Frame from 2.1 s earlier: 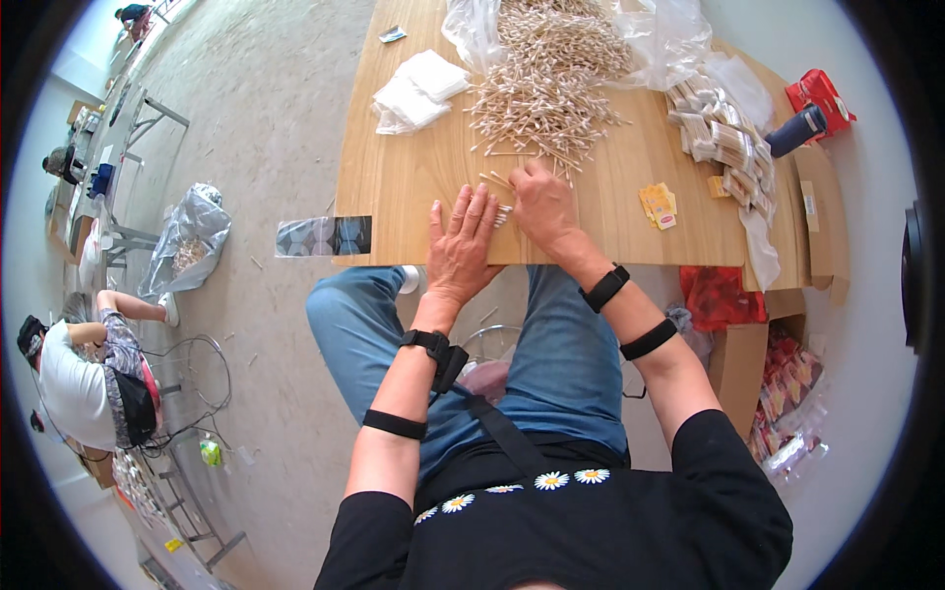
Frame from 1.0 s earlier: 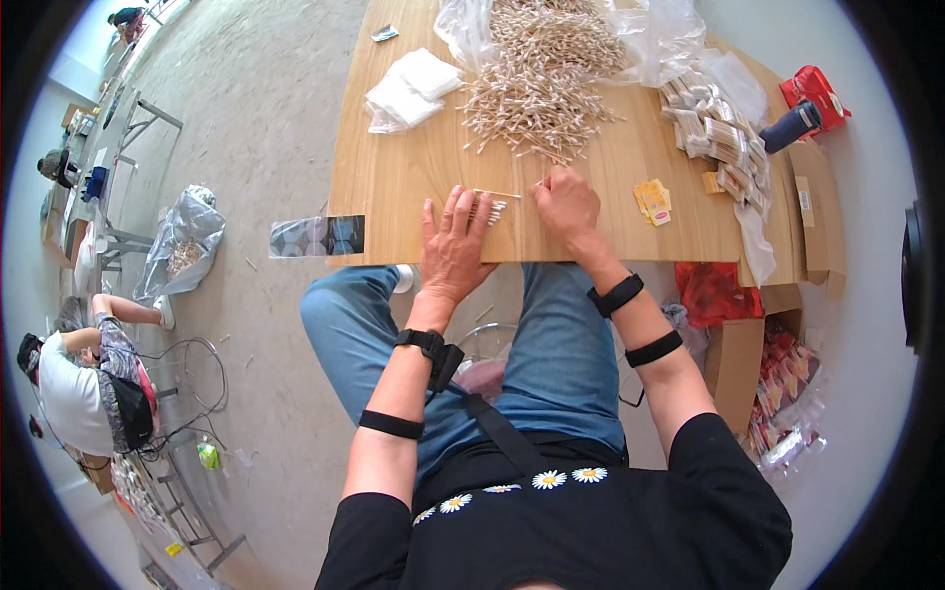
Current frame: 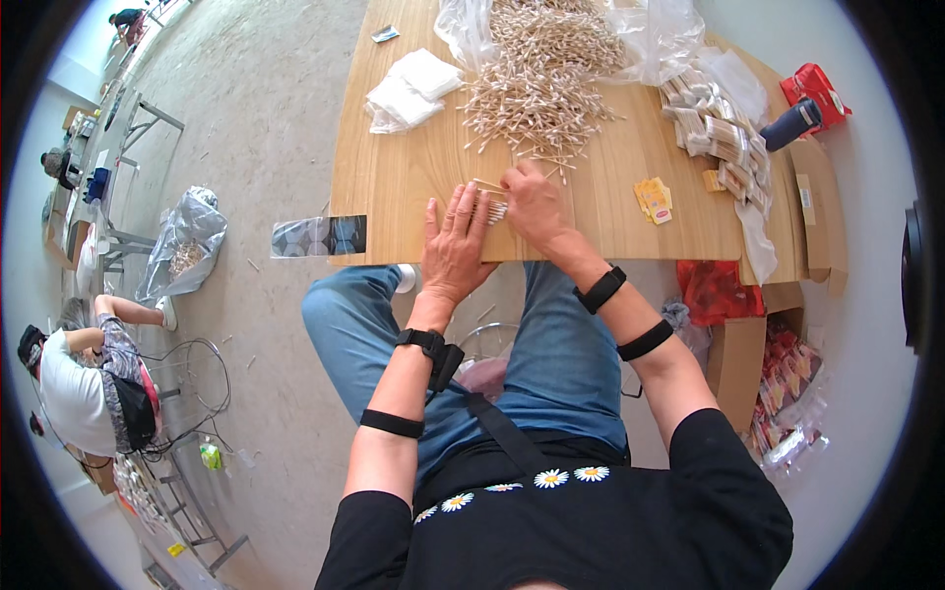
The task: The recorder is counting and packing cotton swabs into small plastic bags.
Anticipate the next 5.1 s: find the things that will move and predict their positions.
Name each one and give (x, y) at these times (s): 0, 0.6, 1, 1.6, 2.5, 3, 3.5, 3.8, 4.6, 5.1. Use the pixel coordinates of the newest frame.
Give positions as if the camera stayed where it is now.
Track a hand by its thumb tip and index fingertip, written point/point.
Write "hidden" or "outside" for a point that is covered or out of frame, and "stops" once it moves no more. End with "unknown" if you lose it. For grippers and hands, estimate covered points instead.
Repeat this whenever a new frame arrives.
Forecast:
right hand: (509, 191)/(508, 187) (561, 169)/(558, 161) (541, 154)/(539, 155) (541, 146)/(538, 144) (548, 158)/(544, 155) (511, 168)/(508, 169) (517, 180)/(514, 178) (530, 194)/(527, 189) (542, 176)/(542, 173) (543, 171)/(542, 169)

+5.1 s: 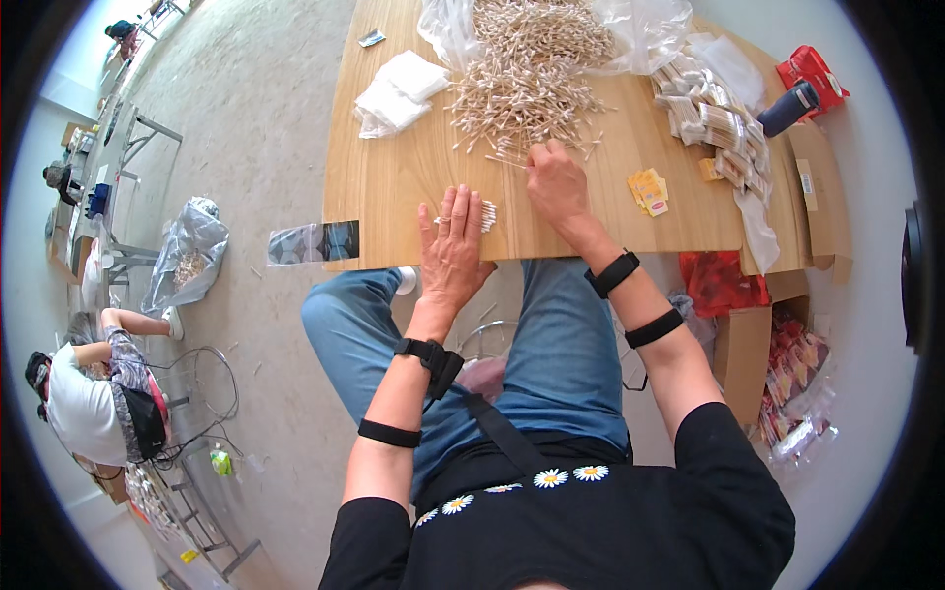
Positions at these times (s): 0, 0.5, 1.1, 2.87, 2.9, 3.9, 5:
row of cotton swabs: (480, 217) (479, 215) (481, 214) hidden hidden (452, 213) (445, 213)
left hand: (493, 265)/(477, 194) (493, 264)/(478, 196) (495, 264)/(480, 194) (480, 244)/(471, 191) (481, 242)/(472, 190) (457, 269)/(422, 192) (450, 259)/(436, 196)
right hand: (536, 168)/(535, 166) (524, 174)/(519, 177) (499, 188)/(498, 186) (497, 268)/(484, 197) (494, 267)/(485, 195) (472, 267)/(468, 198) (463, 247)/(455, 196)

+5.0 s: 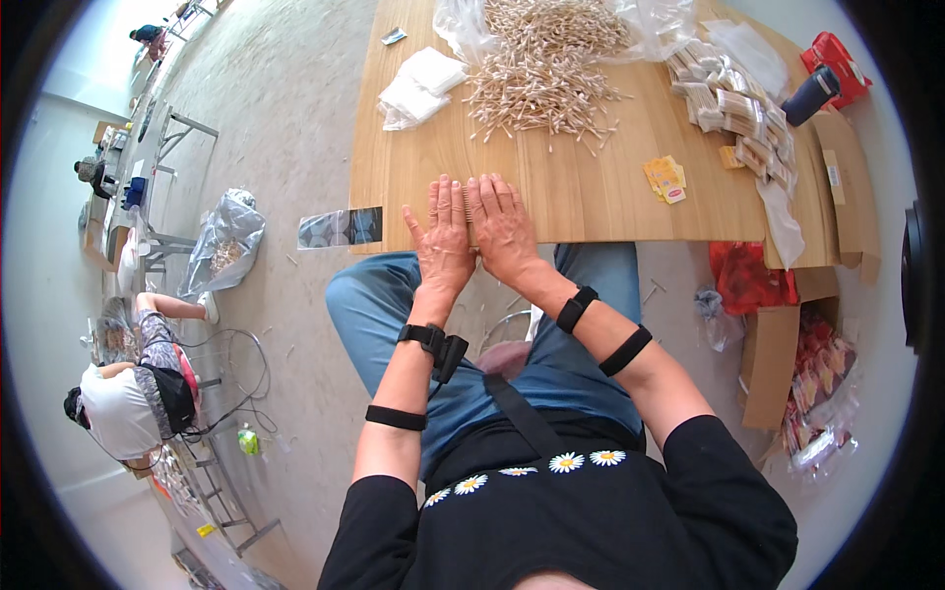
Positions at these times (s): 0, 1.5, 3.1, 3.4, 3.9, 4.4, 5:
left hand: (473, 246)/(457, 185) (474, 263)/(458, 226) (455, 238)/(456, 216) stops

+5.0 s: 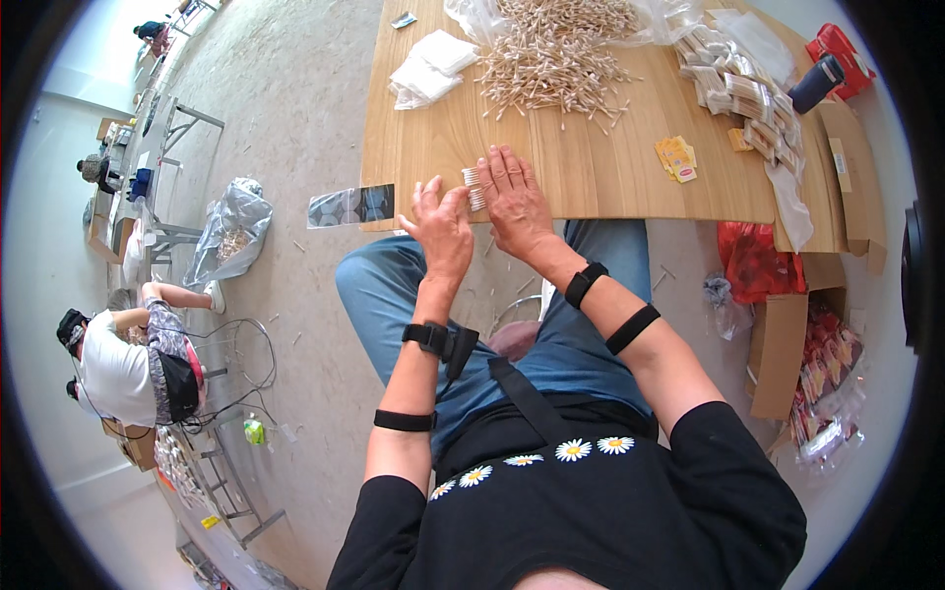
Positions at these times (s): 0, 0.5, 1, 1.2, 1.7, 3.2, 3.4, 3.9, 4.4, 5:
row of cotton swabs: (477, 187) (477, 188) (477, 188) (477, 189) (477, 190) (475, 210) (471, 208) (477, 198) (478, 194) (493, 187)
left hand: (460, 213)/(466, 192) (460, 209)/(465, 190) (456, 206)/(462, 183) (456, 205)/(462, 182) (454, 198)/(462, 179) (496, 126)/(496, 121) (490, 121)/(492, 115) (447, 171)/(459, 159) (464, 201)/(457, 163) (472, 225)/(471, 171)
right hand: (498, 211)/(485, 163) (498, 214)/(485, 163) (498, 211)/(484, 162) (497, 212)/(484, 163) (497, 213)/(484, 163) (486, 209)/(485, 176) (486, 211)/(483, 174) (487, 210)/(486, 167) (489, 214)/(489, 162) (520, 234)/(534, 155)

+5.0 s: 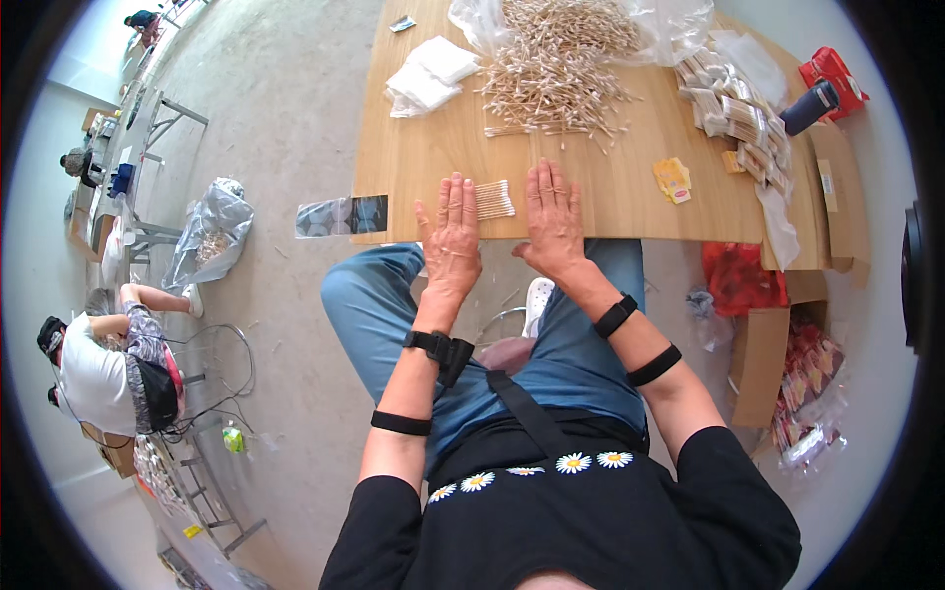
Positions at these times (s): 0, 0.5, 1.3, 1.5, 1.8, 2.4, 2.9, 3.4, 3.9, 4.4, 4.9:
row of cotton swabs: (489, 201) (481, 203) (473, 206) (475, 205) (480, 202) (457, 204) (376, 213) (364, 212) (353, 211) stops
small clear plastic bag: (323, 218) (323, 218) (323, 218) (323, 218) (323, 218) (357, 217) (362, 210) (322, 219) (337, 216) stops
left hand: (465, 239)/(468, 184) (468, 237)/(466, 183) (472, 237)/(464, 185) (474, 237)/(468, 185) (438, 252)/(408, 217) (367, 212)/(362, 208) (358, 211)/(356, 204) (357, 203)/(357, 201) (348, 229)/(355, 238) (345, 203)/(354, 204) (349, 202)/(354, 206)
right hand: (513, 249)/(532, 170) (492, 246)/(494, 173) (488, 242)/(483, 179) (494, 252)/(484, 185) (498, 256)/(491, 184) (475, 263)/(476, 182) (406, 264)/(394, 189) (379, 248)/(366, 186) (381, 253)/(370, 187) (372, 239)/(367, 188) (383, 245)/(383, 185)

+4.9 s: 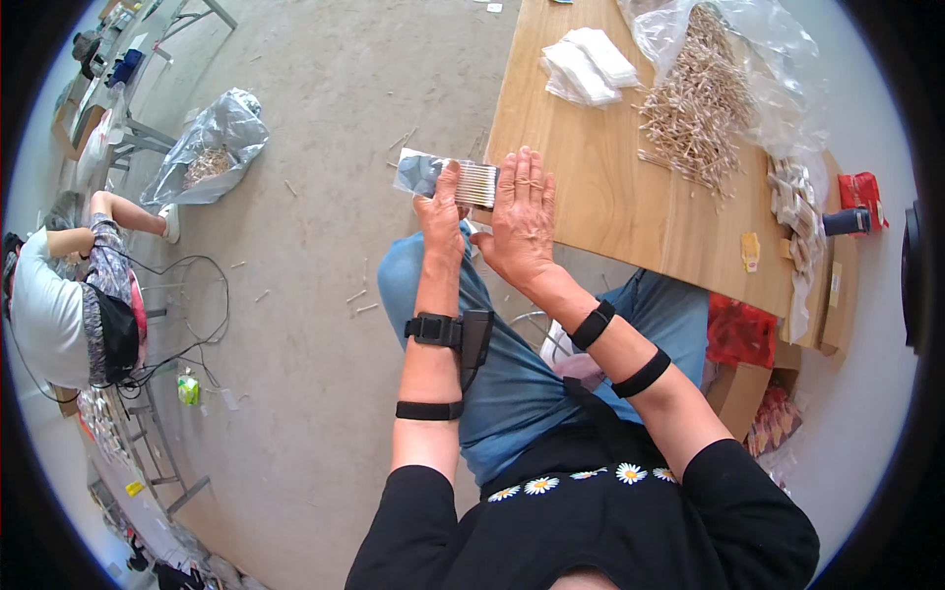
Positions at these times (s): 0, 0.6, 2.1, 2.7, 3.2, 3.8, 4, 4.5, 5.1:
row of cotton swabs: (472, 183) (470, 180) (460, 177) (460, 177) (460, 177) (459, 179) stops
small yellow label card: hidden hidden (734, 250) (754, 255) (606, 193) (490, 184) (488, 184) (479, 184) (463, 178)
left hand: (452, 163)/(454, 170) (453, 162)/(451, 165) (432, 214)/(433, 212) (439, 219)/(440, 214) (416, 186)/(432, 195) (434, 160)/(442, 174) stops
right hand: (476, 225)/(506, 160) (473, 218)/(502, 162) (735, 249)/(737, 254) (757, 251)/(758, 255) (615, 185)/(616, 184) (503, 179)/(499, 176) (501, 179)/(498, 177) (490, 174)/(490, 168) (475, 169)/(479, 164)

